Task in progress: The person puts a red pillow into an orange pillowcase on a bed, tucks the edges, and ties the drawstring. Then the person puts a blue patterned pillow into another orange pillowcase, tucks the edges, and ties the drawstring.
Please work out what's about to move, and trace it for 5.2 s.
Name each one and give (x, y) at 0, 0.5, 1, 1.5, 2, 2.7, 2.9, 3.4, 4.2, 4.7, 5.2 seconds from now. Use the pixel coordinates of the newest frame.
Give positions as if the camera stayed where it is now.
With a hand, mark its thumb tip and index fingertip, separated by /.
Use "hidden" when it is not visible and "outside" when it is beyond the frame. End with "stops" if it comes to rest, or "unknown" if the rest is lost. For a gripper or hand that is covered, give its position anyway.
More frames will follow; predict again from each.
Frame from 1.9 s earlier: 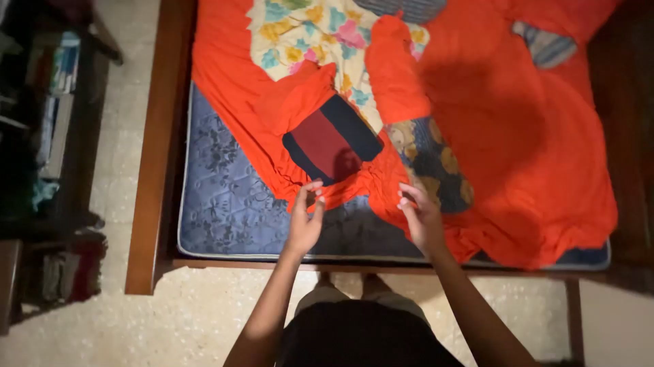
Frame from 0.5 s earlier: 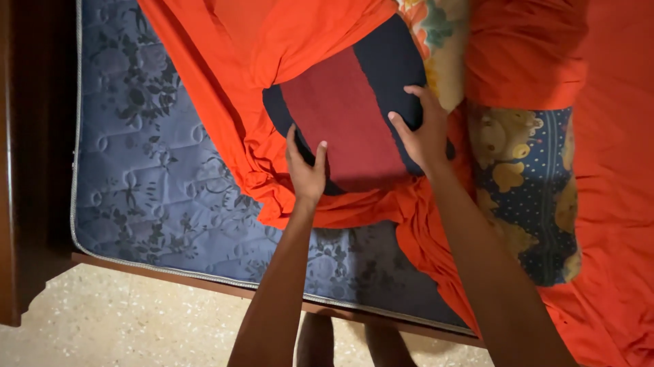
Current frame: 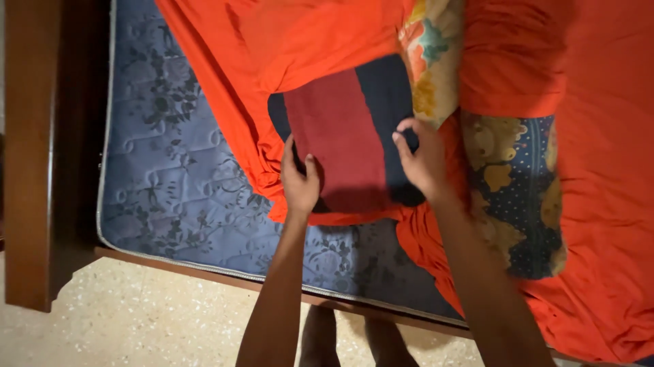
red and navy striped pillow: (342, 138) (325, 210) (324, 212) (327, 218) (323, 221) (327, 223) (331, 221) (324, 214) (314, 212) (336, 236) (322, 240)
orange pillowcase: (327, 43) (321, 109) (317, 112) (320, 113) (309, 121) (326, 129) (331, 128) (338, 126) (339, 131) (336, 142) (320, 151)
left hand: (307, 157)/(291, 134) (290, 224)/(280, 201) (296, 195)/(278, 169) (319, 169)/(316, 145) (322, 178)/(310, 164) (318, 174)/(321, 175) (327, 178)/(327, 171) (365, 172)/(363, 177) (350, 166)/(352, 171) (342, 193)/(345, 191) (322, 219)/(308, 197)
right hand: (396, 134)/(399, 128) (372, 221)/(374, 219) (354, 172)/(352, 136) (348, 182)/(348, 168) (340, 175)/(333, 161) (358, 185)/(365, 170) (369, 178)/(379, 164) (377, 177)/(387, 169) (369, 210)/(372, 206) (356, 204)/(360, 179) (343, 213)/(352, 179)

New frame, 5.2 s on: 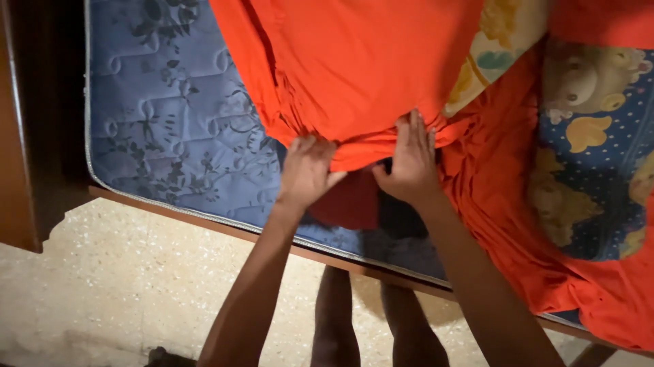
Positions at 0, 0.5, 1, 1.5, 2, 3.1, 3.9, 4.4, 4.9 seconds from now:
red and navy striped pillow: (353, 199) (336, 191) (337, 185) (341, 191) (353, 197) (342, 200) (341, 191) (348, 193) (360, 223)
orange pillowcase: (368, 76) (359, 70) (361, 59) (356, 61) (364, 76) (369, 79) (369, 78) (377, 87) (374, 105)
left hand: (353, 173)/(336, 146) (307, 141)/(297, 115) (309, 150)/(302, 136) (322, 177)/(317, 159) (339, 155)/(332, 152) (409, 201)/(413, 143) (406, 150)/(404, 153) (413, 152)/(412, 151) (363, 196)/(363, 187)
right hand: (379, 168)/(394, 126) (327, 160)/(372, 102) (318, 112)/(336, 74) (336, 94)/(329, 77) (352, 131)/(352, 127) (412, 158)/(416, 154) (417, 168)/(423, 160) (410, 197)/(424, 161) (375, 209)/(382, 173)

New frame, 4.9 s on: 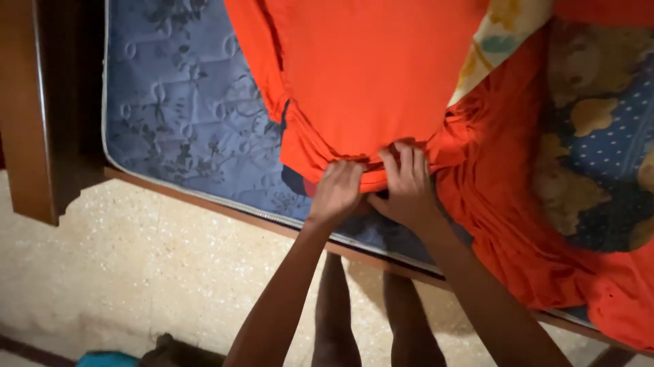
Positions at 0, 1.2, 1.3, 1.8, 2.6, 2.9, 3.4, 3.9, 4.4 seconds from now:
red and navy striped pillow: (358, 204) (355, 189) (353, 187) (336, 200) (361, 203) (369, 200) (353, 209) (345, 216) (325, 207)
orange pillowcase: (373, 87) (354, 89) (355, 87) (357, 93) (356, 98) (354, 84) (323, 49) (316, 60) (297, 42)
left hand: (362, 179)/(362, 170) (288, 150)/(290, 140) (286, 153)/(289, 147) (312, 182)/(312, 161) (352, 172)/(350, 143) (370, 170)/(372, 136) (334, 137)/(313, 106) (354, 143)/(301, 92) (282, 139)/(253, 97)
right hand: (373, 191)/(380, 154) (288, 152)/(313, 118) (300, 136)/(317, 119) (320, 168)/(344, 143) (413, 163)/(446, 143) (416, 149)/(425, 148) (349, 161)/(363, 140) (365, 133)/(369, 112) (323, 135)/(336, 124)

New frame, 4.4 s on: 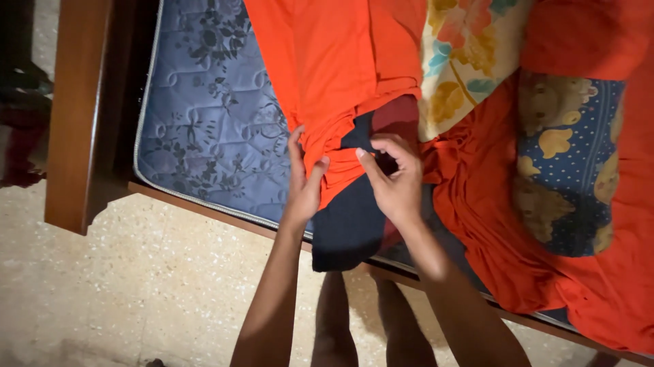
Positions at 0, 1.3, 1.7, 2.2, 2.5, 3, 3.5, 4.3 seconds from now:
red and navy striped pillow: (358, 209) (334, 170) (335, 180) (335, 193) (338, 197) (352, 202) (352, 205) (336, 192)
orange pillowcase: (342, 82) (335, 69) (333, 81) (340, 99) (333, 107) (339, 113) (344, 111) (347, 113)
left hand: (324, 154)/(301, 121) (301, 125)/(304, 117) (320, 149)/(315, 137) (323, 156)/(324, 142) (329, 177)/(318, 163) (362, 180)/(353, 160) (376, 167)/(371, 157) (382, 151)/(383, 148)
right hand: (359, 151)/(369, 143) (329, 124)/(325, 107) (333, 136)/(328, 118) (348, 165)/(348, 157) (347, 159)/(351, 155) (373, 157)/(370, 154) (387, 150)/(393, 143) (405, 163)/(405, 139)

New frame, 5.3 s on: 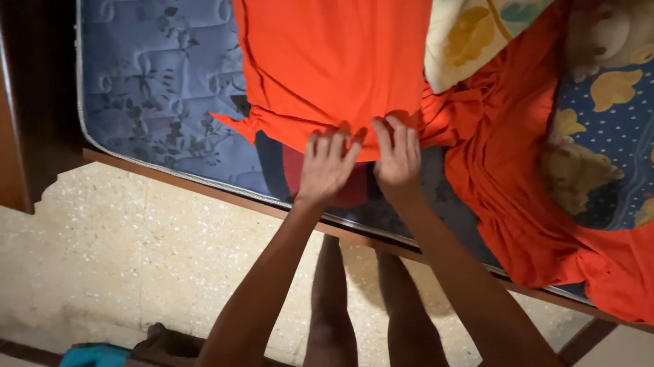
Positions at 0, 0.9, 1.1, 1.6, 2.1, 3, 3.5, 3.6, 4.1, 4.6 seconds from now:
red and navy striped pillow: (347, 181) (318, 188) (318, 187) (331, 182) (331, 150) (321, 34) outside outside outside outside
orange pillowcase: (337, 73) (322, 85) (328, 79) (322, 55) (293, 0) (283, 138) (307, 118) (311, 113) (326, 107) (308, 98)
left hand: (356, 147)/(357, 141) (272, 166)/(269, 152) (274, 163)/(263, 151) (266, 155)/(255, 137) (197, 104)/(205, 88) (183, 67)/(181, 40) (246, 74)/(231, 36) (247, 79)/(235, 32) (238, 49)/(238, 47) (209, 58)/(220, 45)
right hand: (389, 140)/(373, 118) (317, 178)/(327, 124) (322, 184)/(353, 124) (384, 138)/(405, 115) (457, 115)/(462, 47) (268, 46)/outside outside outside outside outside

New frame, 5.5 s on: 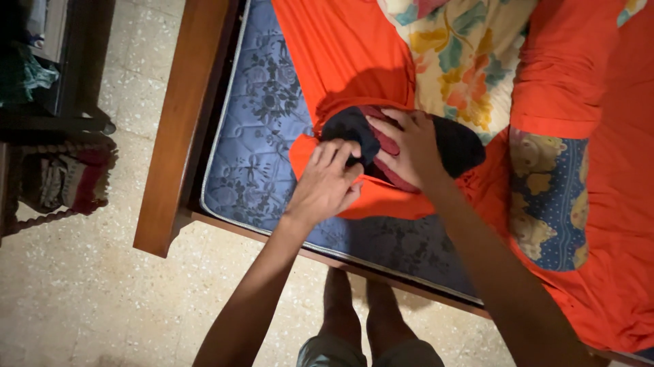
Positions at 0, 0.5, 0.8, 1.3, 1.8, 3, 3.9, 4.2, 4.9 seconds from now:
red and navy striped pillow: (399, 145) (400, 124) (403, 122) (387, 133) (397, 142) (385, 157) (375, 158) (378, 157) (386, 167)
orange pillowcase: (378, 199) (373, 189) (375, 193) (388, 193) (406, 197) (399, 203) (384, 202) (377, 201) (385, 209)
left hand: (358, 184)/(358, 172) (351, 158)/(348, 150) (367, 177)/(362, 156) (363, 174)/(369, 164) (379, 190)/(374, 178) (360, 193)/(355, 198) (335, 203)/(337, 188) (333, 186)/(329, 193) (340, 209)/(340, 200)
right hand: (377, 151)/(370, 119) (387, 177)/(387, 161) (389, 174)/(388, 169) (415, 178)/(416, 176) (446, 181)/(447, 184) (449, 190)/(442, 180) (429, 178)/(440, 191) (432, 178)/(431, 186) (442, 176)/(443, 187)

